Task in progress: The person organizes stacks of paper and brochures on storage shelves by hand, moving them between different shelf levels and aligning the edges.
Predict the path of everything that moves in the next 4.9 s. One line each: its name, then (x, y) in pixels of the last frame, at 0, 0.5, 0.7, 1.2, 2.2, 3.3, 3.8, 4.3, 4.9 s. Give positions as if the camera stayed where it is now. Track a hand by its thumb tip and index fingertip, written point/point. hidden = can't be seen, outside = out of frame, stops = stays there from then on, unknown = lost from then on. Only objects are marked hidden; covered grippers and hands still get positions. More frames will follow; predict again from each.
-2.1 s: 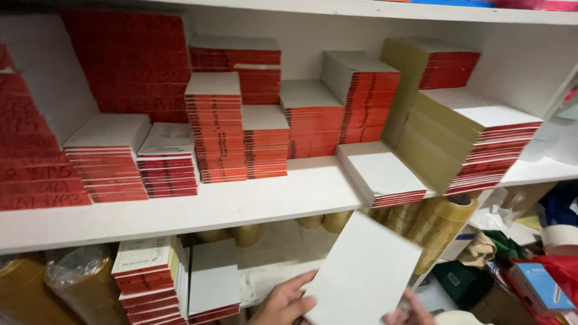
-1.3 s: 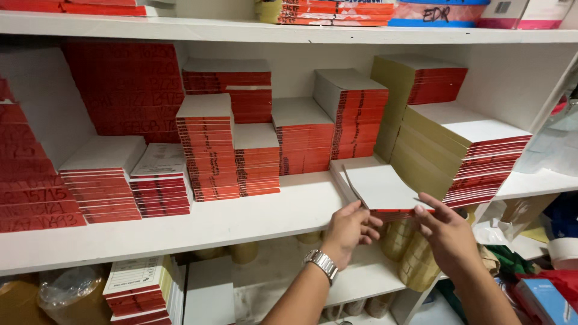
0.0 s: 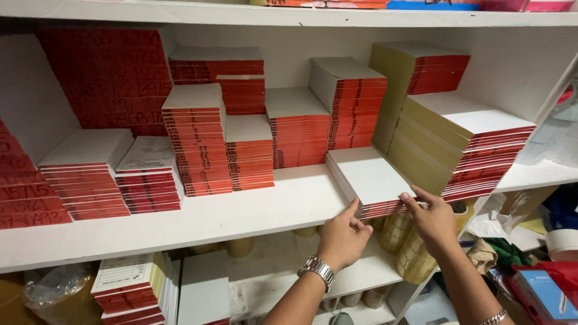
white notepad with red binding: (204, 289) (204, 289) (204, 289) (204, 289) (204, 289) (210, 293) (247, 313) (322, 304) (395, 206)
left hand: (369, 227)/(358, 198) (376, 235)/(357, 203) (370, 233)/(351, 197) (380, 244)/(356, 200) (243, 324)/(240, 315) outside outside/(222, 317) outside/(287, 321) (380, 249)/(360, 223)
right hand: (403, 194)/(410, 188) (403, 209)/(422, 200) (408, 206)/(419, 201) (409, 206)/(420, 201) (277, 300)/(279, 291) (239, 308)/(245, 312) outside/(270, 315) outside/(349, 310) (442, 241)/(434, 219)

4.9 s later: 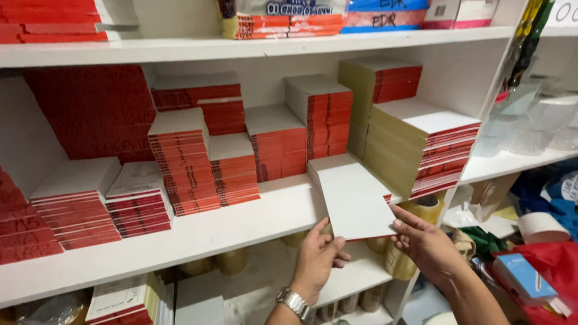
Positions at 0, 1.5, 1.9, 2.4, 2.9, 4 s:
white notepad with red binding: (356, 200) (353, 177) (336, 175) stops
white notepad with red binding: (200, 302) (200, 302) (200, 302) (200, 302) (200, 302) (220, 324)
left hand: (342, 238)/(327, 219) (343, 218)/(334, 188) (330, 243)/(323, 216) outside/(241, 322) outside outside
right hand: (394, 225)/(389, 208) (378, 204)/(393, 184) (376, 221)/(394, 204) outside/(278, 318) outside/(215, 320) outside

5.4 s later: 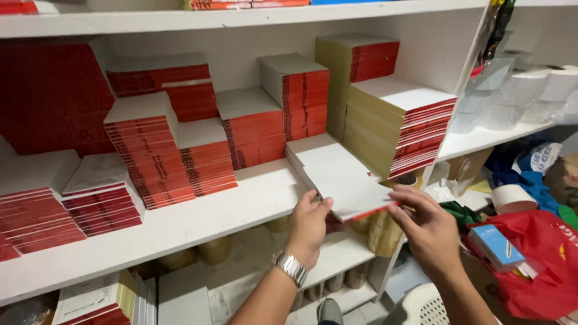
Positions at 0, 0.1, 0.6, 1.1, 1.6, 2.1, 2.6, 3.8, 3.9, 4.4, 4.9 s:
white notepad with red binding: (344, 181) (340, 177) (335, 165) (330, 159) (325, 158) (335, 161) stops
white notepad with red binding: (184, 298) (184, 298) (184, 298) (184, 298) (184, 298) (184, 298) (184, 298) (186, 298) (183, 299) (193, 300) (246, 302)
left hand: (329, 200)/(317, 189) (326, 195)/(318, 187) (329, 212)/(321, 189) (332, 211)/(315, 186) (336, 217)/(313, 188) (273, 299)/(271, 286) outside outside outside outside outside/(230, 312)
right hand: (391, 209)/(390, 200) (383, 197)/(384, 189) (366, 183)/(367, 171) (358, 179)/(356, 170) (357, 180)/(353, 171) (343, 244)/(348, 230) (251, 318)/(250, 298) (214, 312)/(221, 312) (213, 311)/(219, 312) (221, 309)/(221, 306) (277, 315)/(276, 297)

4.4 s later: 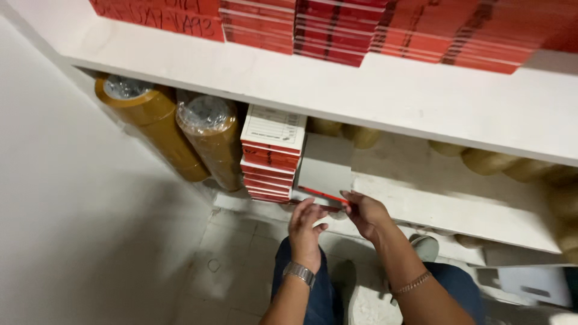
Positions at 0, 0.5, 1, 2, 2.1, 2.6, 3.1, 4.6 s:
white notepad with red binding: (325, 172) (394, 217) outside outside outside outside outside hidden
left hand: (317, 208)/(311, 196) (357, 231)/(356, 206) (477, 294)/(464, 236) outside outside outside outside (318, 210)/(319, 207)
right hand: (344, 194)/(344, 191) (412, 244)/(413, 223) outside/(572, 293) outside outside outside outside (330, 208)/(330, 182)

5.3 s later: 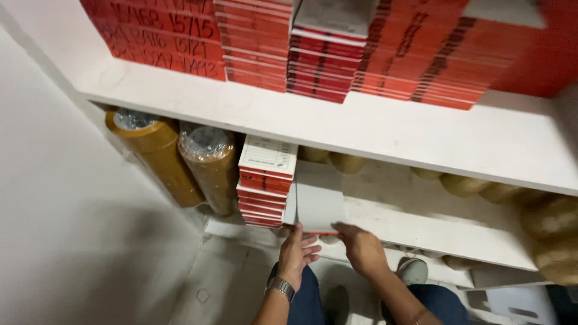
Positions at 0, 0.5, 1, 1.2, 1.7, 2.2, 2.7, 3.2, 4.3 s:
white notepad with red binding: (320, 204) (384, 252) outside outside outside outside outside outside outside
white notepad with red binding: hidden (335, 211) (335, 211) (335, 211) (335, 211) (335, 211) (335, 211) (335, 211) (305, 198)
left hand: (299, 225)/(309, 230) (344, 259)/(338, 238) (515, 293)/(517, 265) outside outside outside outside (452, 265)/(455, 256) (308, 231)/(312, 217)
right hand: (340, 235)/(334, 225) (403, 271)/(412, 257) unknown

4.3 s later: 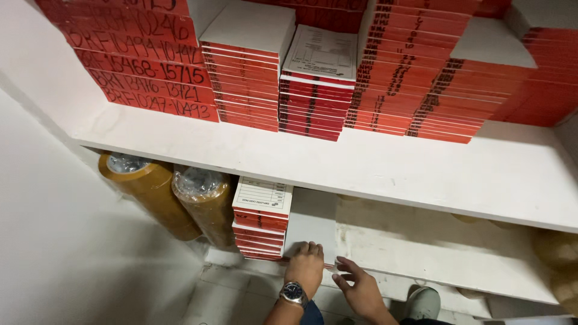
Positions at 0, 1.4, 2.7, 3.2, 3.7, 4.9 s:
white notepad with red binding: (311, 227) outside outside outside outside hidden
left hand: (316, 261)/(318, 246) outside outside outside outside (288, 269)/(295, 266)
right hand: (335, 275)/(338, 261) outside outside outside outside (316, 272)/(316, 251)

